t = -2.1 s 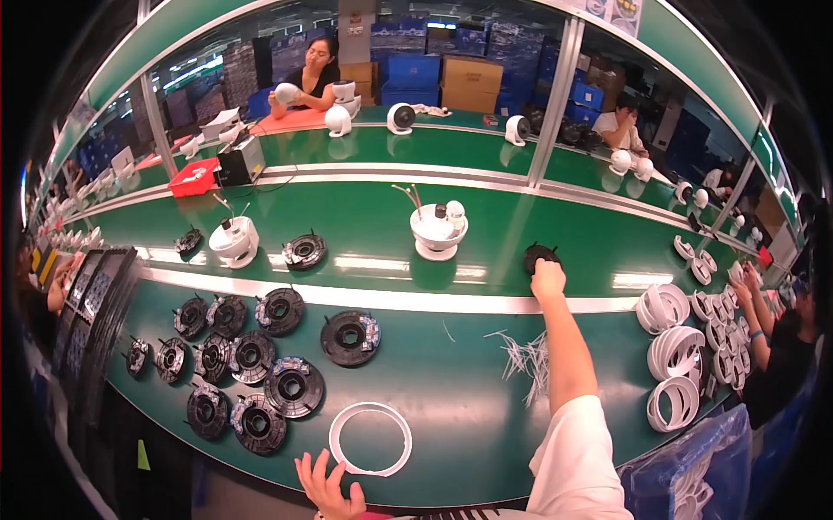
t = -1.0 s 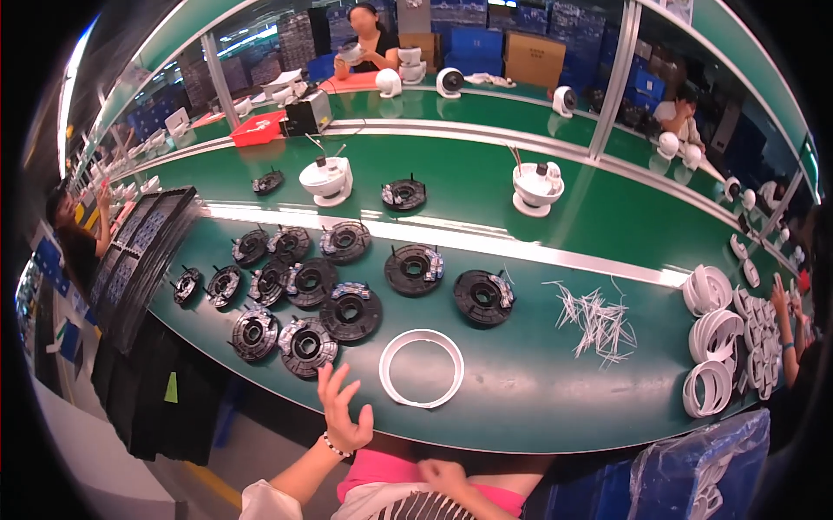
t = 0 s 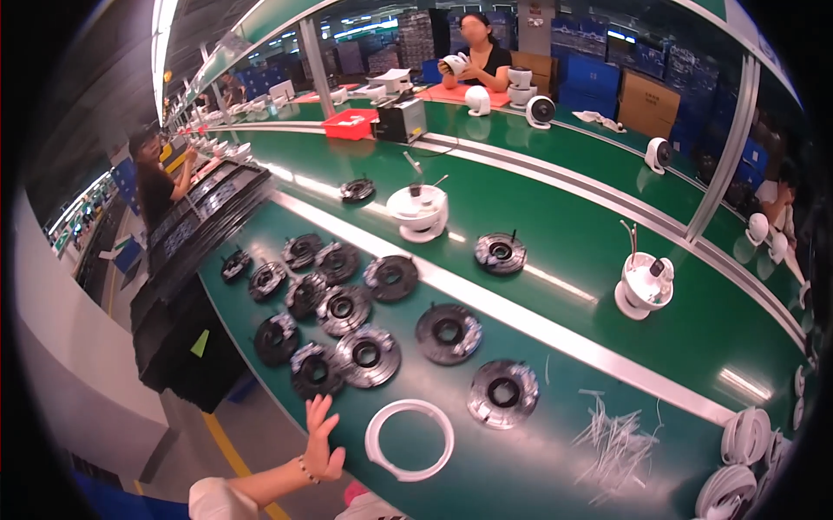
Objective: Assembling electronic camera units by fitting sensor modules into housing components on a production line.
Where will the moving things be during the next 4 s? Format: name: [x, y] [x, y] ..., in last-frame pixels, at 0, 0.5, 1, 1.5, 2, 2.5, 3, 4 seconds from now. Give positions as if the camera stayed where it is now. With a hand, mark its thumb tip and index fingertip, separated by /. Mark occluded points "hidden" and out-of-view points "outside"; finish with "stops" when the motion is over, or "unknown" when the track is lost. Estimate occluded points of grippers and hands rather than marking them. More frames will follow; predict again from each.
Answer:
black sensor disc: [500, 252] [500, 252] [500, 252] [551, 275] [279, 238] [235, 310] [245, 285] [245, 285]
black sensor disc: [357, 190] [357, 190] [357, 190] [357, 190] [357, 190] [357, 190] [357, 190] [308, 206]
left hand: [344, 450]/[335, 416] [294, 445]/[275, 418] [450, 322]/[474, 308] [539, 288]/[541, 285] [287, 278]/[287, 251] [227, 329]/[231, 317] [357, 222]/[367, 212] [318, 231]/[314, 226]
right hand: [415, 503]/[411, 495] outside outside outside/[474, 518] outside/[477, 514] outside/[468, 516] outside outside/[499, 514]

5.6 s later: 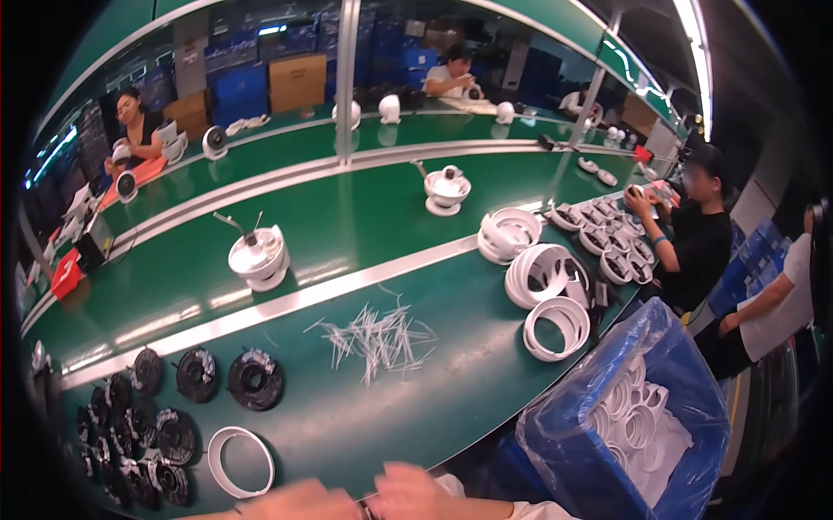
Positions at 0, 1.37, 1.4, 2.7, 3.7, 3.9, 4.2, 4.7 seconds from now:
black sensor disc: [255, 380] [255, 380] [255, 380] [253, 385] [282, 377] [287, 375] [278, 380] [297, 384]
white housing ring: [241, 461] [322, 441] [323, 444] [312, 359] [292, 376] [292, 372] [284, 382] [293, 381]
left hand: outside/[335, 518] [288, 450]/[281, 422] [293, 451]/[288, 423] [246, 385]/[232, 350] [255, 375]/[268, 353] [262, 368]/[279, 356] [237, 352]/[284, 348] [271, 359]/[299, 355]
right hand: [375, 505]/[374, 503] [406, 342]/[399, 325] [384, 347]/[375, 330] [324, 380]/[315, 328] [292, 418]/[306, 338] [286, 412]/[311, 334] [280, 422]/[299, 339] [291, 421]/[301, 331]

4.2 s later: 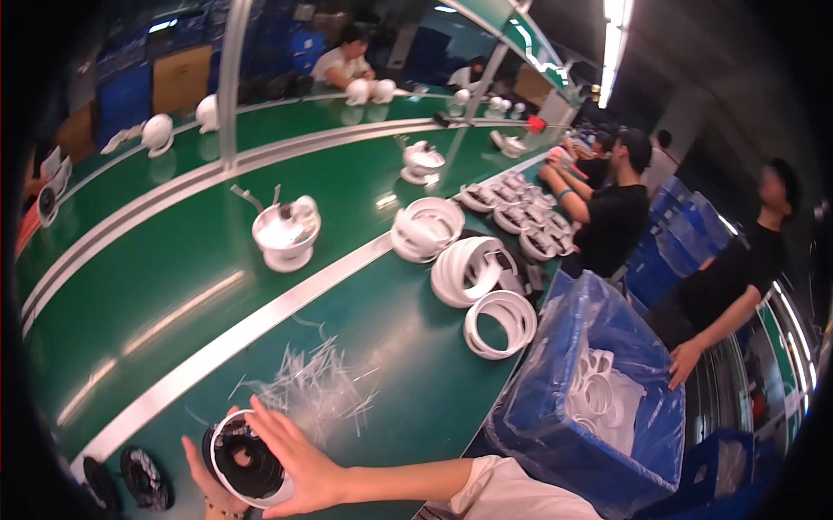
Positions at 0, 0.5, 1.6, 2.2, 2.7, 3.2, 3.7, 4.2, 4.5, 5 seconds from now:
black sensor disc: [243, 456] [254, 454] [267, 467] [262, 461] [254, 464] [287, 473] [265, 436] [172, 302] [142, 338] [142, 338]
black sensor disc: [146, 477] [146, 477] [146, 477] [146, 477] [146, 477] [146, 477] [146, 477] [146, 477] [146, 477] [163, 480]
white housing ring: [252, 458] [252, 455] [273, 469] [263, 461] [255, 468] [284, 469] [269, 432] [172, 300] [140, 337] [140, 337]
white housing ring: [500, 325] [500, 325] [500, 325] [500, 325] [500, 325] [500, 325] [500, 325] [506, 320] [512, 315] outside
left hand: [186, 433]/[235, 413] [224, 428]/[255, 417] [240, 426]/[264, 406] [210, 422]/[270, 415] [241, 476]/[252, 417] [238, 433]/[260, 426] [214, 434]/[215, 406] [153, 296]/[145, 295] [115, 374]/[107, 352] [158, 456]/[150, 441]
right hand: [269, 505]/[253, 408] [280, 500]/[253, 397] [298, 511]/[245, 430] [287, 503]/[250, 409] [273, 513]/[275, 420] [340, 472]/[331, 468] [357, 441]/[359, 410] [495, 340]/[494, 333] [516, 327]/[521, 321] [335, 504]/[323, 506]

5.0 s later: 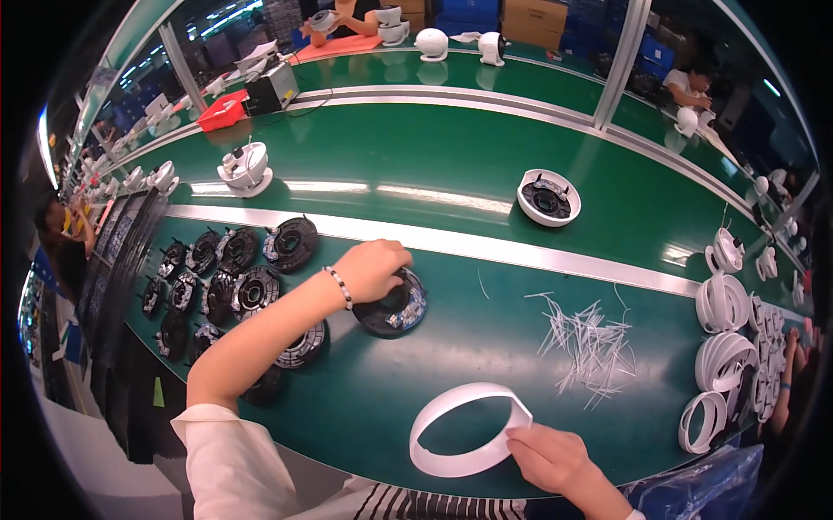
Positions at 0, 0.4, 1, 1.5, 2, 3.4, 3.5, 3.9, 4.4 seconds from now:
black sensor disc: [389, 303] [408, 311] [426, 349] [509, 301] [548, 315] [547, 339] [543, 339] [553, 336] [571, 286]
white housing ring: [470, 429] [472, 424] [475, 422] [499, 401] [611, 359] [547, 342] [544, 342] [554, 341] [575, 284]
left hand: [396, 282]/[401, 267] [398, 287]/[398, 258] [432, 334]/[416, 318] [501, 291]/[489, 285] [539, 297]/[538, 291] [512, 284]/[563, 320] [512, 284]/[561, 320] [534, 330]/[562, 326] [547, 242]/[562, 246]
right hand: [526, 445]/[520, 439] [516, 422]/[502, 409] [449, 462]/[517, 388] [483, 454]/[532, 371] [564, 406]/[643, 331] [511, 391]/[588, 311] [510, 390]/[588, 310] [512, 387]/[594, 315] [559, 374]/[632, 332]

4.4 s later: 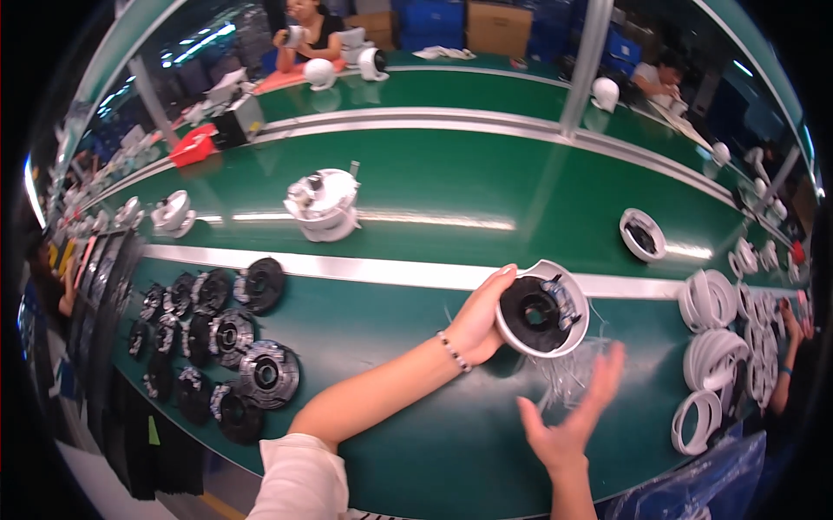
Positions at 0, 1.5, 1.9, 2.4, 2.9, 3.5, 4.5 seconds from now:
black sensor disc: [538, 312] [534, 241] stops
black sensor disc: [268, 373] [268, 373] [270, 364] [376, 372] [392, 366] [492, 361] [444, 374]
white housing ring: [543, 309] [535, 239] stops
white housing ring: [696, 421] [718, 407] [495, 433] [448, 449] [440, 445] [507, 363] [447, 372]
left hand: [511, 266]/[528, 268] [438, 286]/[423, 228] [286, 363]/[271, 334] [375, 388]/[384, 329] [378, 356]/[380, 336] [455, 360]/[498, 335] [429, 311]/[478, 326]
right hand: [532, 403]/[607, 356] [701, 434]/[706, 429] [516, 466]/[528, 450] [477, 464]/[485, 444] [433, 488]/[449, 412] [471, 407]/[550, 332] [423, 421]/[471, 333]

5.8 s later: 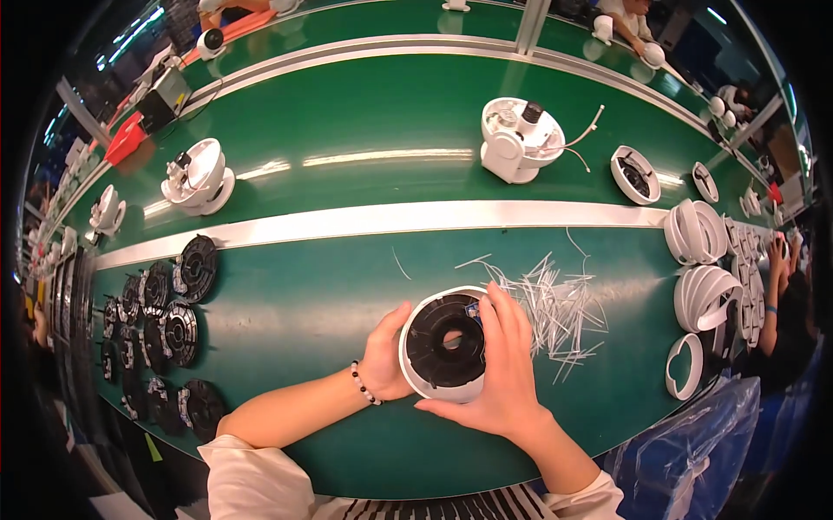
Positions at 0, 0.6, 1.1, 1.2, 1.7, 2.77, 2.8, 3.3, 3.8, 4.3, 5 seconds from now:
black sensor disc: [450, 339] [453, 348] [435, 353] [415, 347] [428, 348] [463, 151] [467, 148] [467, 156] stops
black sensor disc: [195, 268] [195, 268] [195, 268] [195, 268] [195, 268] [195, 268] [195, 268] [195, 268] [219, 260] [281, 245] [462, 305]
white housing ring: [449, 346] [450, 342] [437, 354] [417, 350] [429, 349] [465, 150] stops
white housing ring: [685, 367] [685, 367] [685, 367] [685, 367] [685, 367] [685, 367] [684, 355] [546, 417] [367, 449] [404, 419] [484, 303]
left hand: [406, 299]/[460, 303] [463, 275]/[497, 305] [413, 272]/[469, 300] [393, 271]/[459, 292] [397, 287]/[468, 306] [431, 134]/[440, 133] [430, 131]/[436, 130] [250, 262]/[260, 233] [222, 257]/[199, 240] [279, 230]/[269, 214] [435, 249]/[487, 270]
right hand: [431, 401]/[484, 300] [453, 355]/[501, 295] [442, 393]/[483, 285] [434, 396]/[471, 284] [436, 405]/[464, 292] [652, 391]/[672, 374] [654, 391]/[671, 376] [551, 442]/[570, 429] [400, 463]/[376, 399] [420, 444]/[437, 349] [452, 363]/[527, 262]

